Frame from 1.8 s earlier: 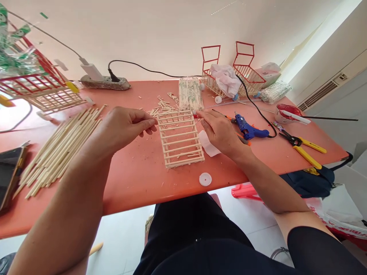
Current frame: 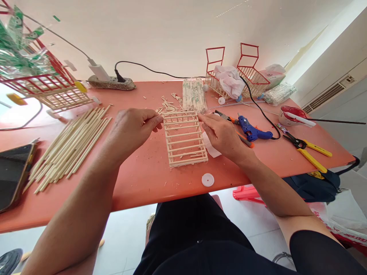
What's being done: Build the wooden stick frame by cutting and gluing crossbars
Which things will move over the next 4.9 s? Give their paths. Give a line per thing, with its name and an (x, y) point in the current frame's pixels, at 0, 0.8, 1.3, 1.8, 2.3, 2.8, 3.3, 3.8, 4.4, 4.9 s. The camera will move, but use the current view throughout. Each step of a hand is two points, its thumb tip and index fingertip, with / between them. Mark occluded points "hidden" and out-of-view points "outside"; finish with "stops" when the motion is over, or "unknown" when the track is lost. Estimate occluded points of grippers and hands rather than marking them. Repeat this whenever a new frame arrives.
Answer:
left hand: (160, 117)/(160, 130) (165, 118)/(170, 122) (158, 109)/(163, 109) (158, 107)/(164, 109) (152, 105)/(157, 107) (144, 102)/(143, 101) (122, 92)/(123, 95) (200, 153)/(199, 101) (206, 167)/(196, 125) (180, 132)/(175, 98)
right hand: (202, 123)/(192, 116) (196, 127)/(190, 112) (190, 136)/(180, 113) (185, 141)/(176, 120) (208, 114)/(197, 117) (214, 109)/(214, 125) (204, 116)/(211, 124) (216, 112)/(203, 108) (214, 114)/(202, 111) (213, 117)/(201, 104)

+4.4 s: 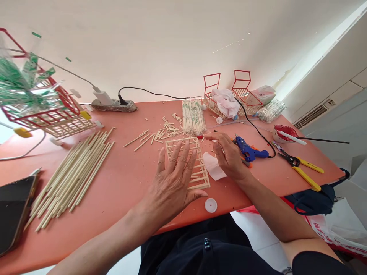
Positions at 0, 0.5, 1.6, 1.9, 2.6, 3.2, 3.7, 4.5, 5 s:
wooden stick: hidden hidden hidden hidden (77, 144) (106, 135) (150, 117) (190, 165) (188, 195)
wooden stick: hidden hidden hidden hidden (73, 144) (100, 129) (147, 117) (188, 166) (187, 195)
left hand: (207, 192)/(197, 151) (183, 162)/(177, 131) (84, 153)/(85, 157) unknown
right hand: (213, 143)/(202, 138) (212, 147)/(201, 133) (209, 149)/(196, 139) (209, 148)/(197, 138) (209, 146)/(198, 138) (209, 145)/(199, 140) (216, 139)/(213, 144) (202, 181)/(207, 195) (192, 203)/(200, 220)

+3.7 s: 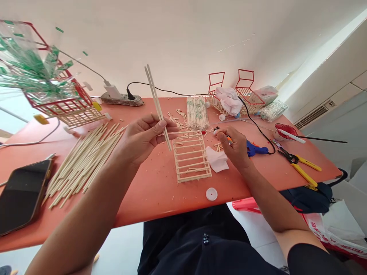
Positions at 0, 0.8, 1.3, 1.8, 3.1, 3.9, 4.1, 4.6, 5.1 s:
wooden stick: (159, 108) (194, 153) (192, 179) (196, 177) (207, 168) (208, 168) (208, 169) (208, 168) (187, 157)
wooden stick: (157, 108) (193, 153) (191, 179) (193, 175) (148, 155) (148, 155) (148, 155) (154, 152) (172, 171)
left hand: (172, 120)/(168, 124) (188, 148)/(191, 137) (196, 148)/(190, 159) (193, 149)/(183, 159) (166, 123)/(164, 136) (163, 123)/(163, 135) (166, 123)/(164, 135) (172, 131)/(170, 143) (194, 170)/(203, 178)
right hand: (218, 132)/(215, 138) (205, 169)/(209, 183) (195, 188)/(201, 205) (200, 192)/(206, 202) (205, 178)/(209, 189) (205, 176)/(208, 188) (205, 177)/(207, 188) (207, 177)/(211, 191) (201, 179)/(206, 187)

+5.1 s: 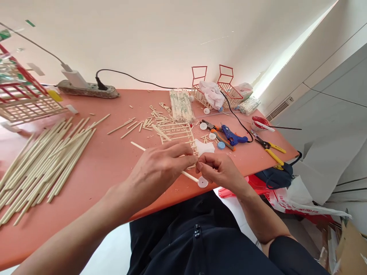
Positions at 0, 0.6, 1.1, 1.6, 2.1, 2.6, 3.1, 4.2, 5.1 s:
yellow-handled cutting pliers: (267, 145) (267, 145) (267, 145) (272, 145) (269, 145) (278, 146) hidden (157, 114) (151, 112)
wooden stick: (178, 147) (165, 149) (163, 128) (149, 125) (145, 117) (137, 115) (144, 115) (140, 110) (134, 110)
wooden stick: (165, 161) (157, 153) (146, 130) (128, 122) (121, 127) (117, 123) (123, 122) (118, 115) (115, 117)
left hand: (186, 158)/(196, 165) (181, 152)/(185, 159) (157, 131)/(156, 138) (148, 127)/(144, 129) (148, 119)/(144, 124) (141, 115)/(139, 118) (148, 113)/(147, 118) (154, 111)/(147, 117) (143, 108)/(140, 117)
right hand: (194, 167)/(198, 174) (188, 157)/(195, 162) (258, 134)/(257, 127) (266, 154)/(265, 148) (272, 155)/(267, 147) (272, 151)/(271, 145) (246, 128)/(243, 134) (155, 122)/(165, 122) (149, 121)/(161, 120)

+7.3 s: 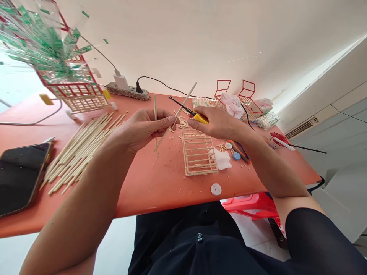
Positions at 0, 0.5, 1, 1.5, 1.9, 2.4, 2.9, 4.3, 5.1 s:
yellow-handled cutting pliers: (193, 114) (189, 117) (187, 118) (179, 115) (201, 103) (174, 113) (174, 113) (206, 96) (226, 108)
wooden stick: (175, 117) (171, 120) (168, 122) (153, 134) (153, 131) (163, 131) (165, 129) (155, 130) (161, 134)
wooden stick: (155, 126) (156, 124) (153, 123) (147, 122) (146, 123) (145, 114) (144, 114) (155, 118) (161, 136)
left hand: (182, 119)/(176, 126) (182, 113)/(179, 122) (180, 114)/(176, 121) (172, 114)/(167, 120) (166, 113)/(166, 118) (171, 97)/(161, 110) (172, 96)/(160, 109) (168, 104)/(164, 112) (172, 130)/(169, 122)
right hand: (184, 122)/(192, 123) (183, 126)/(193, 126) (184, 126)/(191, 125) (175, 124)/(185, 123) (190, 112)/(196, 114) (161, 124)/(169, 121) (163, 127)/(169, 121) (193, 106)/(195, 100) (213, 111)/(214, 109)

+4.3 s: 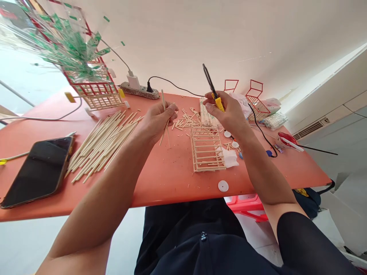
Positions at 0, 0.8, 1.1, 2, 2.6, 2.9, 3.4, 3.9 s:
yellow-handled cutting pliers: (215, 95) (234, 107) (233, 108) stops
wooden stick: (166, 128) (170, 131) (160, 138) (171, 121) (162, 108) (167, 109) (169, 115) (172, 117)
wooden stick: (166, 116) (170, 134) (171, 137) (161, 115) (157, 103) (168, 103) (168, 105) (171, 107)
left hand: (178, 102)/(175, 110) (181, 128)/(178, 120) (178, 129)/(179, 115) (178, 120)/(178, 103) (173, 101)/(171, 107) (178, 107)/(177, 112) (179, 109)/(177, 114) (181, 109)/(180, 115)
right hand: (203, 104)/(204, 99) (222, 110)/(222, 107) (222, 110)/(222, 108) (222, 110)/(221, 108) (220, 111)/(220, 109) stops

